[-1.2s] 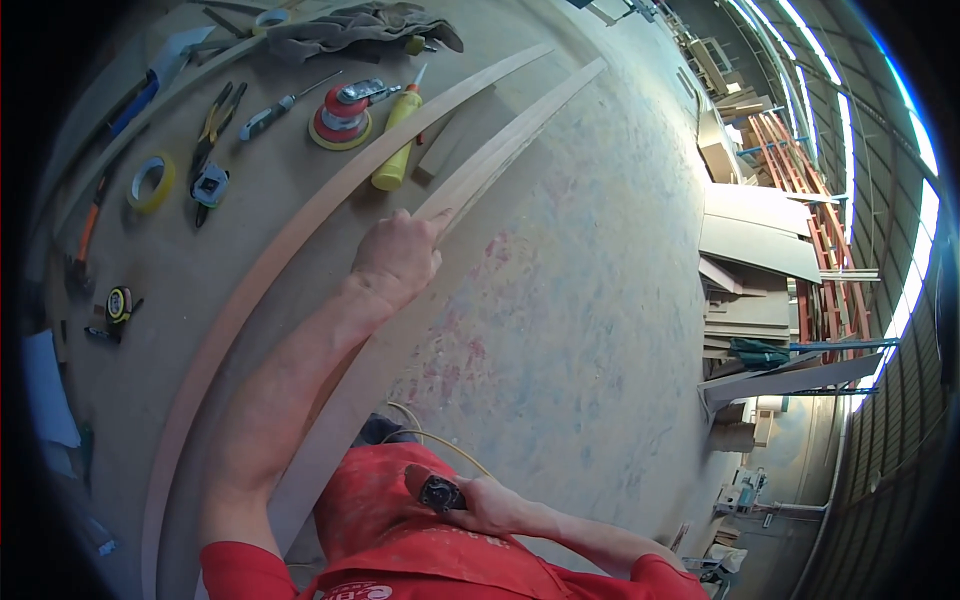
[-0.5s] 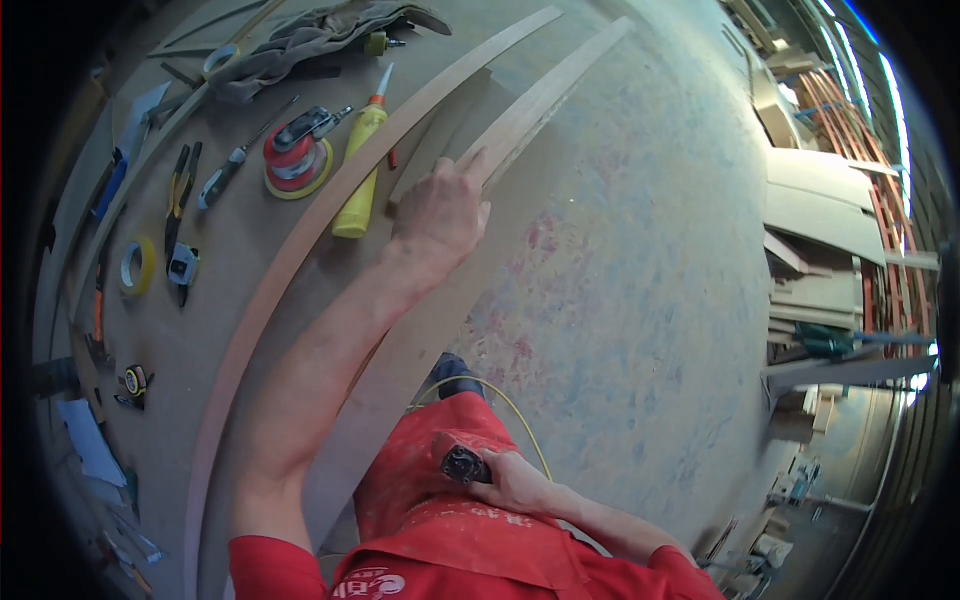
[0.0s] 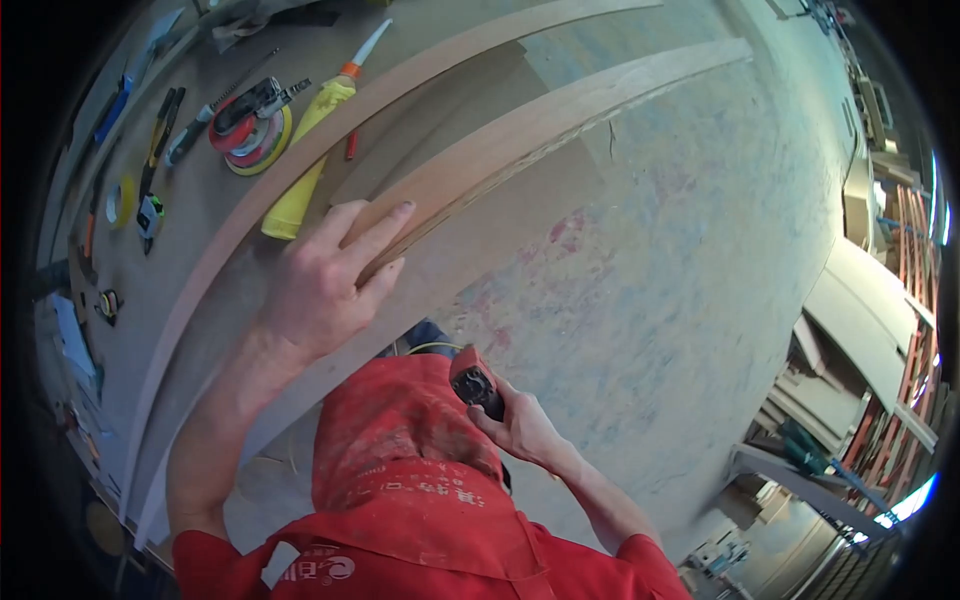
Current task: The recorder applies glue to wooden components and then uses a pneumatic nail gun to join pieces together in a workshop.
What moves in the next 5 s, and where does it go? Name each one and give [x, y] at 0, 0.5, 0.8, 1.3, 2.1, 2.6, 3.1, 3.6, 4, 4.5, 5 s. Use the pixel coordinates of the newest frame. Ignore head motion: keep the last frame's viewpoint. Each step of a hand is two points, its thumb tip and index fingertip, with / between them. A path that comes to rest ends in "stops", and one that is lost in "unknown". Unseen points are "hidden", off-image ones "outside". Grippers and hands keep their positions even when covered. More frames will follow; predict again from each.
red pneumatic nail gun: [475, 382] [494, 290] [484, 275] [522, 239] [492, 256] [690, 209] [439, 59] [504, 42] stops
curved layered wooden strip: [387, 228] [417, 215] [439, 198] [468, 173] [453, 183] [438, 204] [436, 197] [446, 191] stops
left hand: [390, 264]/[408, 206] [394, 268]/[394, 186] [418, 260]/[442, 203] [513, 219]/[503, 185] [467, 222]/[420, 167] [464, 215]/[428, 152] [467, 213]/[423, 146] [467, 211]/[412, 161] [473, 210]/[411, 165] [480, 207]/[406, 179] [476, 201]/[406, 171]
right hand: [477, 417]/[481, 381] [522, 339]/[482, 306] [516, 307]/[474, 288] [503, 315]/[478, 298] [527, 299]/[481, 281] [728, 239]/[702, 206] [465, 65]/[429, 36] [534, 148]/[493, 88] [517, 184]/[482, 108] [509, 188]/[483, 117] [518, 176]/[491, 102]

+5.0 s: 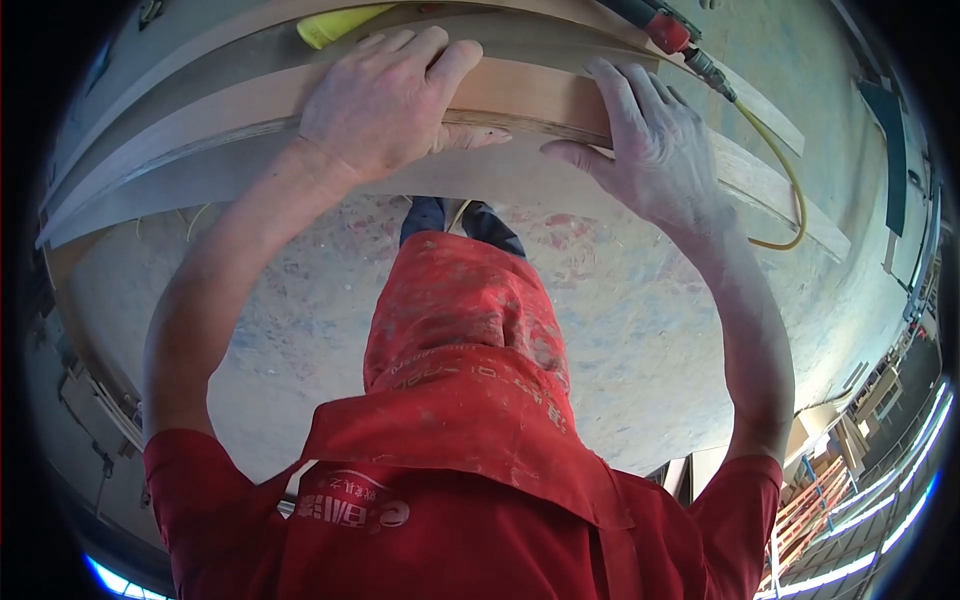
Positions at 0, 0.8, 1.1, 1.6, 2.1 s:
left hand: [491, 132]/[454, 57] [498, 139]/[459, 77] [507, 131]/[469, 67] [506, 136]/[478, 59] [507, 135]/[484, 57]
right hand: [548, 143]/[586, 61] [543, 148]/[579, 73] [567, 125]/[561, 73] [558, 152]/[577, 71] [557, 147]/[595, 73]

